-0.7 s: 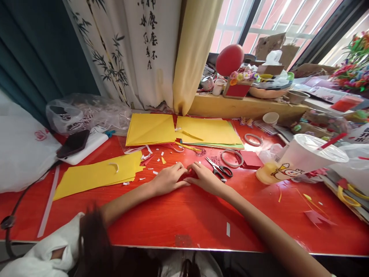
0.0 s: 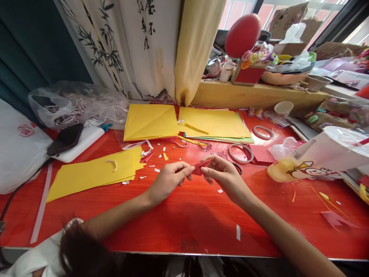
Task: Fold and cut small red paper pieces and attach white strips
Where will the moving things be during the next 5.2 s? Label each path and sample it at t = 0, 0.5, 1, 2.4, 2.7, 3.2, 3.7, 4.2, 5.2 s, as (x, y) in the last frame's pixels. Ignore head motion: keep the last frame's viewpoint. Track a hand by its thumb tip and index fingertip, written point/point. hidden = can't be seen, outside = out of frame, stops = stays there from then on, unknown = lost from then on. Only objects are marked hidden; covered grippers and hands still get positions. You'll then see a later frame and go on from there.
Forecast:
small folded red paper: (199, 167) (200, 170) (196, 169) (200, 170) (197, 175) stops
left hand: (195, 168)/(194, 178) (198, 175)/(196, 185) (195, 170)/(192, 183) (192, 173)/(196, 171) (193, 173)/(197, 170) (192, 174)/(196, 174) (194, 172)/(196, 174) (195, 171)/(194, 181) (193, 175)/(200, 173)
right hand: (202, 168)/(201, 164) (202, 167)/(198, 176) (199, 174)/(195, 178) (200, 171)/(198, 170) (199, 174)/(198, 173) (198, 174)/(197, 175) (199, 173)/(197, 176) (198, 172)/(196, 171) (198, 173)/(199, 176)

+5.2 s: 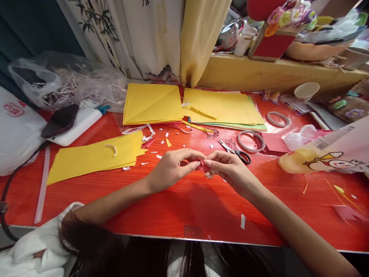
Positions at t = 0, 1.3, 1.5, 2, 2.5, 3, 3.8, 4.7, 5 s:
small folded red paper: (203, 165) (198, 166) (198, 167) (201, 156) (198, 158) (203, 162) stops
left hand: (200, 163)/(207, 162) (200, 158)/(197, 168) (200, 159)/(197, 170) (202, 160)/(199, 164) (202, 159)/(198, 160) (201, 162)/(205, 159) (198, 161)/(202, 160) (199, 162)/(199, 162) (200, 162)/(203, 161)
right hand: (205, 161)/(205, 165) (203, 164)/(203, 174) (203, 164)/(205, 177) (204, 161)/(202, 158) (203, 166)/(202, 164) (207, 163)/(205, 161) (207, 161)/(206, 159) (207, 163)/(209, 164) (208, 163)/(210, 160)

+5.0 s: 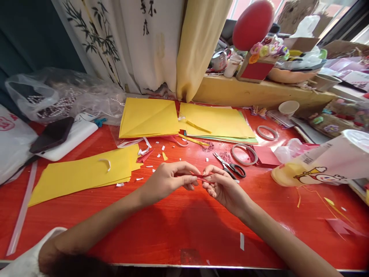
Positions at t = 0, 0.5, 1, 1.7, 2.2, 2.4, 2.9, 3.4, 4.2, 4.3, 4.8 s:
small folded red paper: (202, 178) (197, 181) (195, 181) (193, 182) (197, 181) (197, 181) (195, 180) (193, 188) (194, 186) (194, 181) (195, 180)
left hand: (197, 179)/(199, 177) (193, 179)/(197, 181) (194, 177)/(195, 185) (190, 176)/(189, 183) (195, 178)/(192, 188) (194, 177)/(192, 186) (195, 173)/(192, 186) (194, 171)/(184, 184) (175, 152)/(176, 155) (177, 151)/(177, 155) (192, 166)/(190, 178)
right hand: (205, 179)/(206, 176) (200, 182)/(202, 183) (197, 183)/(199, 188) (196, 179)/(199, 190) (197, 184)/(200, 193) (195, 187)/(198, 191) (200, 180)/(198, 191) (194, 195)/(197, 206) (196, 191)/(200, 205) (195, 188)/(197, 201) (195, 187)/(197, 198)

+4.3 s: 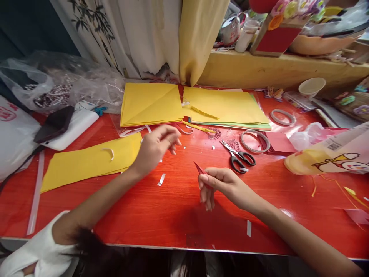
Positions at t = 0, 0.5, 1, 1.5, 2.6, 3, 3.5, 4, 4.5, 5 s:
small folded red paper: (199, 169) (200, 168) (199, 171) (195, 172) (203, 172) (204, 175) (202, 170) (202, 169) (201, 171) (199, 172)
left hand: (180, 137)/(181, 142) (197, 154)/(195, 166) (201, 162)/(196, 173) (188, 144)/(186, 158) (196, 168)/(197, 170) (198, 172)/(199, 173) (194, 162)/(195, 167) (202, 164)/(199, 172) (202, 163)/(197, 175) (200, 165)/(194, 175)
right hand: (201, 176)/(202, 189) (200, 175)/(202, 186) (198, 177)/(199, 185) (197, 178)/(199, 189) (204, 173)/(206, 185) (204, 173)/(202, 189) (205, 170)/(210, 189) (204, 173)/(206, 187) (200, 175)/(200, 185) (199, 177)/(198, 186)

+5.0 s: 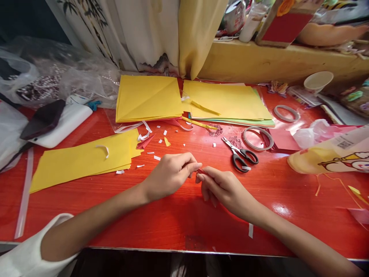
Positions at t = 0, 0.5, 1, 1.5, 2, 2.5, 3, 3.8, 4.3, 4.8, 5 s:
left hand: (201, 164)/(194, 175) (202, 167)/(191, 177) (197, 153)/(194, 163) (196, 162)/(194, 164) (188, 161)/(190, 167) (193, 157)/(188, 169) (196, 161)/(189, 168) (199, 163)/(194, 168) (200, 166)/(200, 162) (202, 167)/(199, 164) (199, 165)/(191, 170)
right hand: (199, 177)/(199, 186) (196, 177)/(195, 188) (199, 170)/(200, 181) (200, 168)/(202, 181) (199, 172)/(203, 186) (195, 174)/(199, 187) (196, 179)/(200, 192) (195, 178)/(196, 189) (195, 181)/(195, 195) (194, 184)/(199, 201) (195, 182)/(200, 200)

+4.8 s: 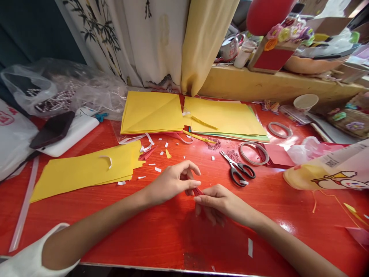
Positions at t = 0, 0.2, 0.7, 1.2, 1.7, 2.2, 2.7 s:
small folded red paper: (197, 192) (197, 190) (196, 188) (202, 184) (199, 186) (197, 192) (198, 186)
left hand: (202, 181)/(199, 178) (199, 179)/(191, 184) (197, 174)/(189, 180) (197, 179)/(198, 177) (190, 177)/(195, 184) (197, 185)/(205, 184) (196, 181)/(198, 182)
right hand: (194, 198)/(198, 216) (194, 196)/(199, 214) (194, 196)/(198, 213) (200, 190)/(209, 209) (200, 188)/(195, 195) (194, 195)/(198, 211) (196, 190)/(197, 203)

